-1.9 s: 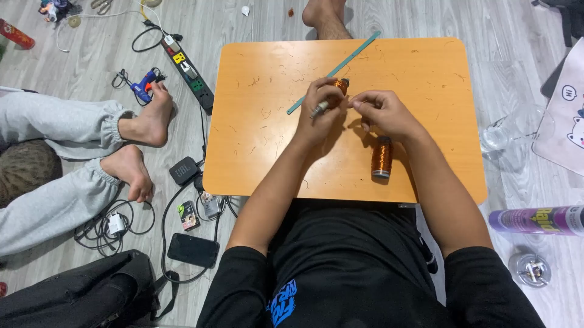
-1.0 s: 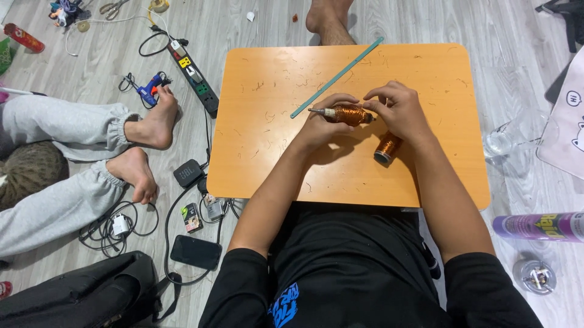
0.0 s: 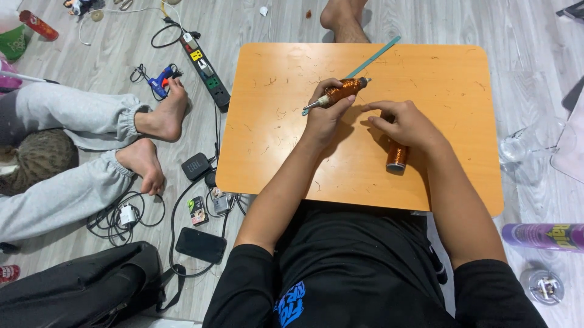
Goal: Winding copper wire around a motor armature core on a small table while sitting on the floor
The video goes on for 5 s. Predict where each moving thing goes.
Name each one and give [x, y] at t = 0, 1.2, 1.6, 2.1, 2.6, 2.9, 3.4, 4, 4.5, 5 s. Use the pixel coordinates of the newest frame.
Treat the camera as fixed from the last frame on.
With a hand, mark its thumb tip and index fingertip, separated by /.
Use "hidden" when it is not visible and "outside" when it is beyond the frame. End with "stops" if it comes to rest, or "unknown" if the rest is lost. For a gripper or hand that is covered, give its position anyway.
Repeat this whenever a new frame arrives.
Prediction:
copper-wound motor armature: [341, 92] [354, 106] [364, 121] [344, 93] [346, 101] [346, 103] [364, 123] [347, 94] [347, 97] [360, 117]
spool of copper wire: [397, 152] [403, 139] [411, 137] hidden hidden hidden [393, 117] [383, 120] [374, 122] [391, 124]
left hand: [355, 99]/[341, 85] [369, 116]/[364, 105] [379, 136]/[376, 119] [350, 95]/[339, 80] [363, 108]/[355, 93] [363, 110]/[355, 96] [373, 138]/[373, 100] [348, 95]/[342, 84] [360, 101]/[347, 86] [373, 126]/[367, 104]
right hand: [374, 121]/[365, 112] [378, 104]/[372, 105] [385, 98]/[380, 99] [371, 117]/[362, 112] [371, 114]/[362, 111] [367, 112]/[364, 112] [378, 100]/[381, 100] [375, 101]/[374, 102] [367, 109]/[365, 107] [376, 101]/[385, 99]

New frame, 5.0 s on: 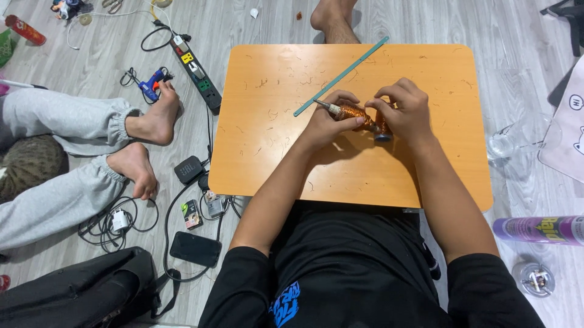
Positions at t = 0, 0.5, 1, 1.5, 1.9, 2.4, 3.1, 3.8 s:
copper-wound motor armature: [352, 115] [355, 110] [340, 91] [346, 102] [357, 110] [357, 104] [347, 96] [354, 103]
spool of copper wire: [383, 121] [382, 130] [379, 132] [377, 133] [392, 141] [392, 146] [392, 146] [375, 139]
left hand: [365, 124]/[359, 102] [350, 106]/[353, 95] [335, 88]/[334, 79] [360, 109]/[355, 88] [358, 111]/[356, 83] [346, 97]/[352, 82] [359, 105]/[353, 84] [358, 111]/[353, 82]
right hand: [368, 98]/[376, 96] [373, 107]/[362, 98] [356, 116]/[355, 110] [367, 105]/[363, 104] [366, 95]/[369, 90] [367, 95]/[365, 99] [365, 112]/[359, 109] [374, 106]/[377, 101]

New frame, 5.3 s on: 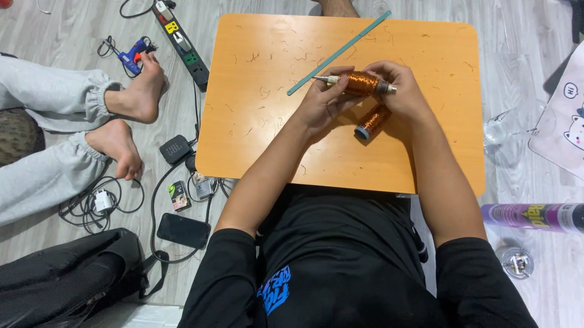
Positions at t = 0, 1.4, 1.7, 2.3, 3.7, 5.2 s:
copper-wound motor armature: [359, 84] [346, 78] [348, 85] [350, 86] [343, 80] [333, 62]
spool of copper wire: [372, 123] [376, 133] [378, 135] [389, 139] [388, 128] [345, 136]
left hand: [347, 76]/[350, 64] [357, 89]/[359, 75] [349, 97]/[366, 67] [355, 104]/[366, 65] [344, 75]/[343, 65] [326, 62]/[322, 67]
right hand: [370, 83]/[364, 70] [363, 77]/[356, 89] [354, 82]/[354, 96] [357, 107]/[358, 113] [367, 83]/[362, 89] [360, 76]/[355, 99]

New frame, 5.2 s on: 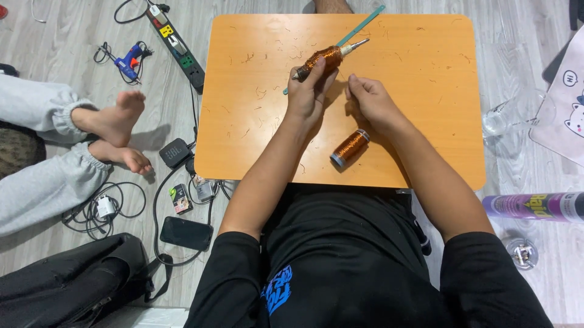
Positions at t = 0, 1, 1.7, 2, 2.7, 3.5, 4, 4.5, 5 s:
copper-wound motor armature: [325, 61] [350, 92] [344, 87] [335, 84] [328, 73] [326, 65] [328, 74] [342, 100] [327, 79]
left hand: [318, 62]/[315, 66] [358, 96]/[339, 85] [359, 95]/[350, 75] [343, 84]/[336, 70] [327, 77]/[323, 60] [325, 70]/[319, 52] [312, 61]/[333, 63] [344, 86]/[344, 85] [333, 72]/[331, 65]
right hand: [353, 74]/[350, 98] [362, 80]/[364, 87] [370, 77]/[369, 76] [373, 75]/[374, 78] [361, 92]/[358, 72] [349, 101]/[345, 104] [361, 77]/[360, 88] [372, 68]/[368, 77] [363, 88]/[344, 78]

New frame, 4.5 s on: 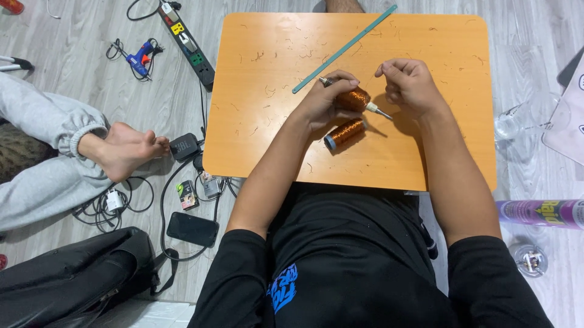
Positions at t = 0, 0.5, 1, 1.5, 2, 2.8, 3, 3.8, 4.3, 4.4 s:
copper-wound motor armature: [352, 97] [339, 76] [340, 74] [348, 92] [344, 83] [338, 69] [338, 71] [343, 85] [341, 77] [340, 76]
spool of copper wire: [345, 135] [345, 135] [345, 135] [345, 135] [347, 124] [345, 128] [345, 128] [349, 130] [335, 133] [332, 134]
left hand: [355, 83]/[356, 82] [345, 69]/[342, 62] [328, 58]/[339, 61] [348, 66]/[354, 74] [356, 72]/[353, 68] [325, 58]/[330, 54] [326, 59]/[331, 55] [349, 72]/[347, 75] [339, 66]/[338, 68] [332, 62]/[334, 65]
right hand: [384, 66]/[380, 74] [374, 86]/[355, 75] [356, 89]/[362, 103] [369, 75]/[375, 92] [378, 77]/[365, 78] [353, 90]/[352, 111] [353, 93]/[354, 112] [373, 85]/[361, 92] [346, 102]/[340, 112] [348, 98]/[343, 107]

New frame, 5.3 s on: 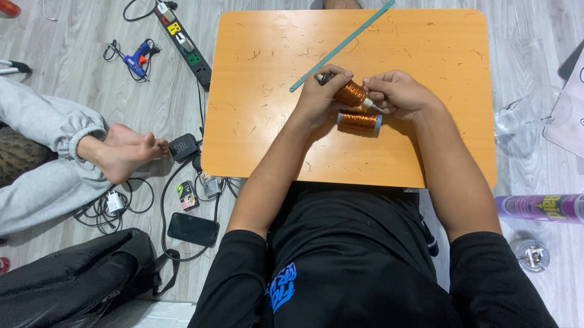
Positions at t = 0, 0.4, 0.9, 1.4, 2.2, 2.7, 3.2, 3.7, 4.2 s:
copper-wound motor armature: [349, 92] [343, 82] [336, 71] [345, 85] [343, 78] [338, 73] [366, 70] [338, 71] [337, 75]
spool of copper wire: [360, 121] [370, 125] [369, 132] [365, 122] [371, 131] [360, 136] [353, 126] [346, 121] [346, 117]
left hand: [357, 74]/[350, 77] [350, 69]/[346, 69] [335, 52]/[331, 59] [343, 62]/[337, 71] [354, 73]/[352, 73] [323, 55]/[330, 62] [345, 69]/[362, 75] [326, 53]/[348, 59] [325, 52]/[345, 64]
right hand: [366, 79]/[366, 89] [371, 82]/[364, 82] [353, 96]/[350, 97] [357, 79]/[356, 85] [360, 85]/[360, 82] [350, 84]/[348, 77] [381, 59]/[375, 68] [361, 73]/[353, 68] [355, 75]/[364, 91]

